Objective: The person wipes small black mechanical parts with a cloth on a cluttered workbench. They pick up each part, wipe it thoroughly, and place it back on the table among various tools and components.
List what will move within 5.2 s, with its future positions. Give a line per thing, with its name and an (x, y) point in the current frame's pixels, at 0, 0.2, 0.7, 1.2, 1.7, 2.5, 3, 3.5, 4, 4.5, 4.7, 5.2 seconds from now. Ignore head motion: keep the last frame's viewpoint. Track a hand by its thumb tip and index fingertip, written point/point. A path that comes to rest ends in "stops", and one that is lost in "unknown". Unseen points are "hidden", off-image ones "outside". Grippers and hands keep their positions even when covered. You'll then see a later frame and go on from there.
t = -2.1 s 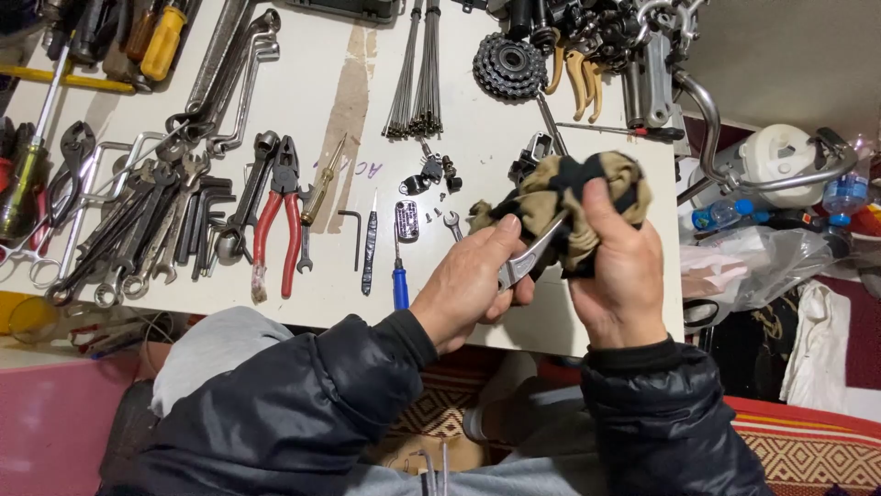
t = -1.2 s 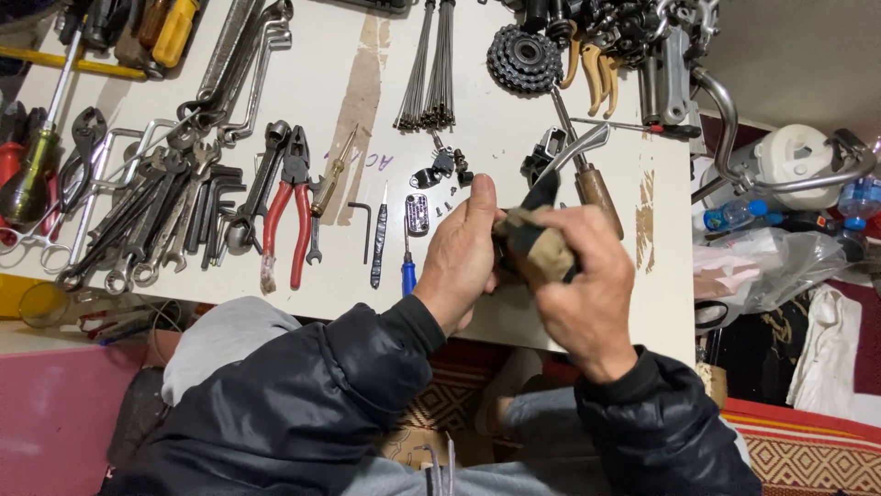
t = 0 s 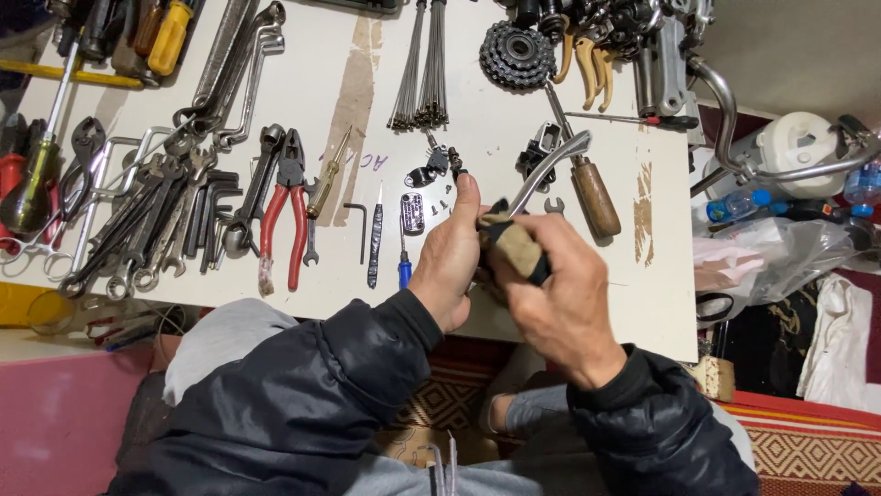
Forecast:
tan and black cloth: (512, 251) (504, 258) (503, 247) (507, 257) (574, 236) (541, 242) (566, 223) (612, 206) (596, 206) (583, 246) (614, 297) (614, 297)
silver brake lever: (529, 187) (522, 190) (517, 181) (514, 185) (512, 192) (542, 190) (523, 231) (545, 220) (538, 216) (523, 222) (498, 223) (474, 292)
left hand: (466, 173)/(513, 219) (488, 189)/(516, 212) (496, 203)/(514, 199) (493, 202)/(510, 199) (488, 190)/(517, 207) (502, 195)/(508, 225) (503, 194)/(517, 236) (525, 223)/(532, 251) (520, 224)/(523, 248) (503, 245)/(509, 257) (475, 247)/(485, 256) (450, 305)/(451, 295)
right hand: (495, 256)/(498, 233) (491, 255)/(495, 254) (504, 233)/(504, 228) (502, 240)/(497, 230) (583, 209)/(591, 196) (535, 229)/(532, 211) (555, 208)/(551, 209) (628, 182)/(622, 180) (614, 179)/(614, 183) (615, 198)/(622, 177) (584, 241)/(615, 169) (489, 303)/(487, 294)

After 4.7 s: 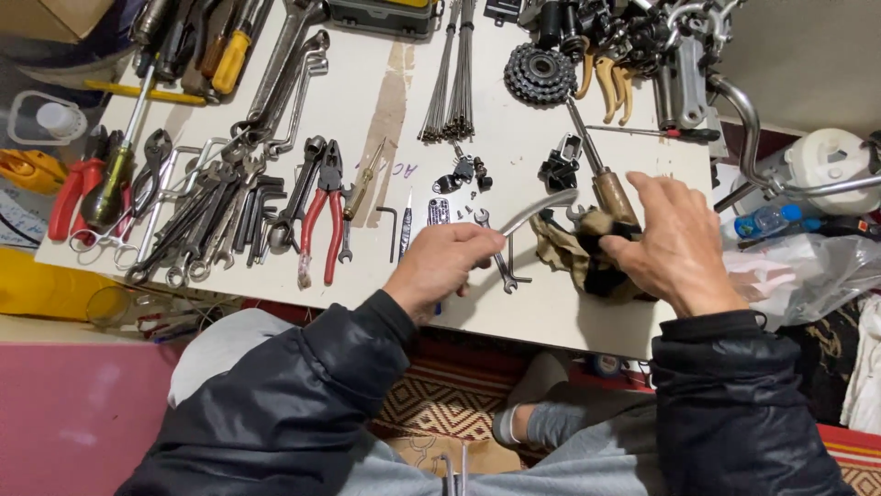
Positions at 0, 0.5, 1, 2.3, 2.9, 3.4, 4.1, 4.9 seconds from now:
tan and black cloth: (589, 254) (589, 254) (589, 254) (611, 273) (617, 246) (631, 247) (716, 243) (681, 240)
silver brake lever: (520, 220) (505, 307) (537, 222) (543, 199) stops
small black reservoir cap: (438, 212) (438, 212) (438, 212) (438, 213) (438, 213) (443, 215) (492, 204) hidden
left hand: (499, 241)/(508, 251) (474, 294)/(475, 288) (418, 207)/(406, 199) (443, 224)/(425, 193) (441, 230)/(428, 206) (437, 232)/(433, 200) (500, 210)/(490, 187) (564, 236)/(571, 233)
right hand: (604, 242)/(633, 174) (511, 297)/(510, 289) (538, 244)/(545, 239) (607, 243)/(639, 203) (597, 283)/(607, 253) (637, 250)/(636, 237) (757, 201)/(761, 201) (576, 264)/(576, 242)

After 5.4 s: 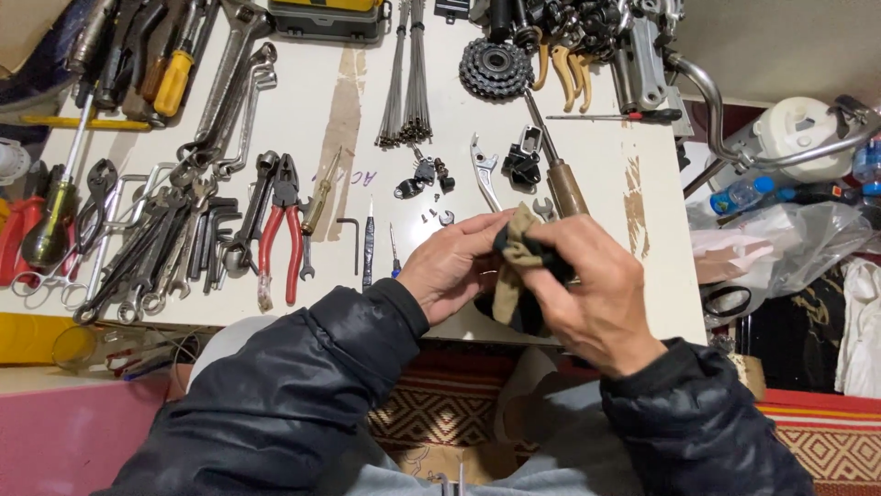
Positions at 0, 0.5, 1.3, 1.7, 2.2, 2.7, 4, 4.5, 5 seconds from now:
tan and black cloth: (520, 265) (522, 264) (545, 236) (537, 243) (516, 244) (515, 245) (539, 246) (525, 252) (526, 249)
small black reservoir cap: hidden hidden (515, 233) hidden hidden hidden (505, 220) (499, 226) hidden
left hand: (512, 216)/(525, 212) (515, 215)/(528, 212) (514, 211)/(524, 213) (519, 218)/(527, 217) (509, 203)/(522, 211) (499, 203)/(509, 214) (519, 230)/(510, 200) (507, 239)/(507, 210) (519, 244)/(519, 213)
right hand: (523, 256)/(522, 236) (529, 248)/(527, 229) (560, 216)/(564, 191) (538, 215)/(544, 196) (523, 235)/(527, 214) (506, 248)/(510, 221) (560, 205)/(565, 192) (527, 219)/(540, 198) (535, 213)/(532, 194)

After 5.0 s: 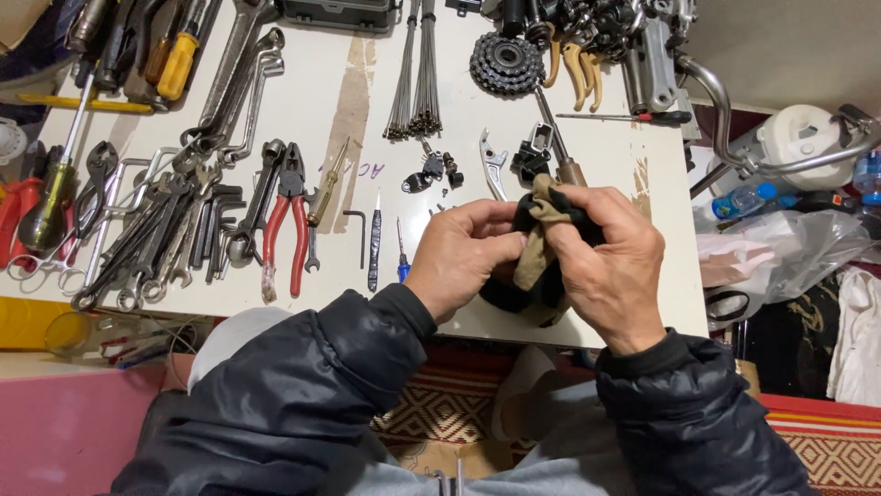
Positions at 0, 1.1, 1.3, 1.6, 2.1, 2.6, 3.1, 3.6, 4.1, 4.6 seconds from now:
tan and black cloth: (540, 248) (547, 251) (527, 245) (535, 260) (541, 263) (539, 266) (539, 268) (537, 262) (551, 255) (541, 261)
left hand: (530, 242)/(530, 211) (517, 237)/(518, 209) (517, 232)/(518, 212) (518, 242)/(508, 213) (518, 249)/(502, 218) (516, 252)/(516, 221) (515, 231)/(498, 198) (515, 239)/(522, 205) (515, 246)/(520, 214) (516, 242)/(520, 215)
right hand: (549, 212)/(548, 192) (559, 214)/(563, 193) (535, 233)/(524, 216) (553, 226)/(536, 210) (554, 235)/(545, 226) (542, 229)/(538, 209) (531, 238)/(538, 207) (554, 232)/(548, 207) (579, 209)/(581, 188) (561, 228)/(561, 208)

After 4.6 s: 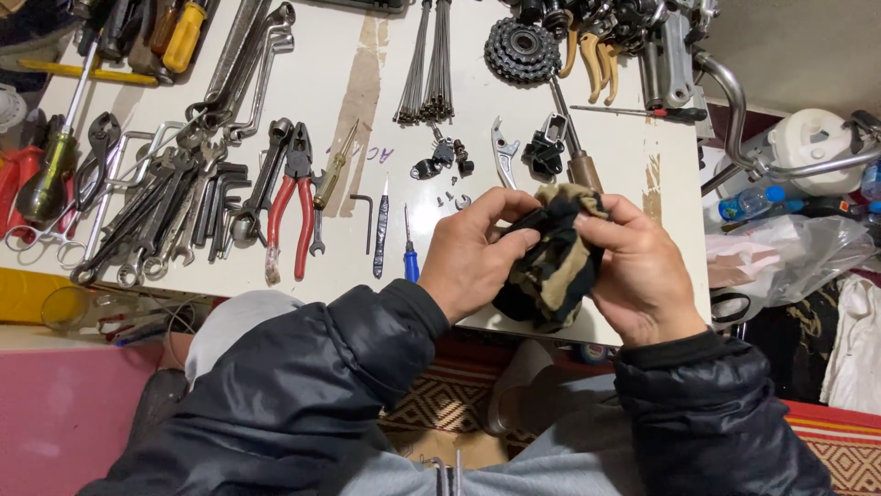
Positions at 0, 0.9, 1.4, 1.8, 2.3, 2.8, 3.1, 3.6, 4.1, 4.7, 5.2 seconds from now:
tan and black cloth: (553, 254) (561, 267) (540, 249) (561, 257) (538, 260) (550, 265) (559, 256) (536, 248) (536, 257) (537, 262) (554, 265)
small black reservoir cap: (524, 225) (519, 219) (505, 222) (527, 220) (514, 225) (520, 216) (524, 216) hidden hidden (518, 212) (524, 213)
left hand: (529, 232)/(535, 205) (527, 230)/(528, 197) (521, 238)/(525, 210) (531, 235)/(529, 198) (529, 240)/(535, 201) (527, 233)/(524, 188) (525, 225)/(527, 192) (521, 241)/(525, 201) (521, 240)/(528, 205) (521, 228)/(531, 193) (514, 198)/(511, 180)
right hand: (576, 220)/(577, 200) (562, 235)/(568, 214) (541, 223)/(535, 206) (573, 219)/(582, 191) (554, 228)/(548, 208) (560, 233)/(554, 211) (577, 213)/(577, 189) (533, 219)/(525, 199) (551, 220)/(540, 202) (549, 219)/(545, 200) (580, 224)/(578, 203)

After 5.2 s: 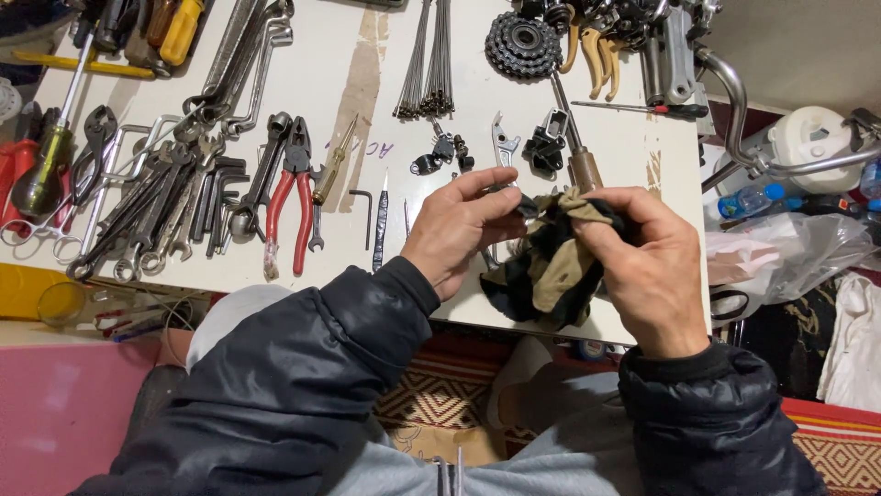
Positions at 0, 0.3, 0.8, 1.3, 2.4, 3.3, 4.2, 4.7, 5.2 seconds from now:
tan and black cloth: (556, 259) (539, 257) (544, 260) (531, 260) (530, 276) (550, 255) (539, 272) (530, 276) (525, 276)
small black reservoir cap: (526, 207) (526, 212) (525, 222) hidden (541, 204) (544, 211) (531, 211) (533, 205) (539, 210)
left hand: (517, 191)/(513, 174) (527, 202)/(527, 214) (520, 203)/(534, 202) (525, 209)/(536, 199) (530, 208)/(532, 189) (541, 217)/(544, 197) (514, 206)/(523, 201) (515, 213)/(520, 200) (519, 213)/(526, 200)
right hand: (583, 218)/(582, 196) (550, 220)/(547, 198) (553, 218)/(549, 204) (548, 230)/(545, 218) (538, 247)/(529, 234) (579, 213)/(572, 195) (548, 234)/(538, 216) (541, 240)/(533, 224) (530, 251)/(523, 236)

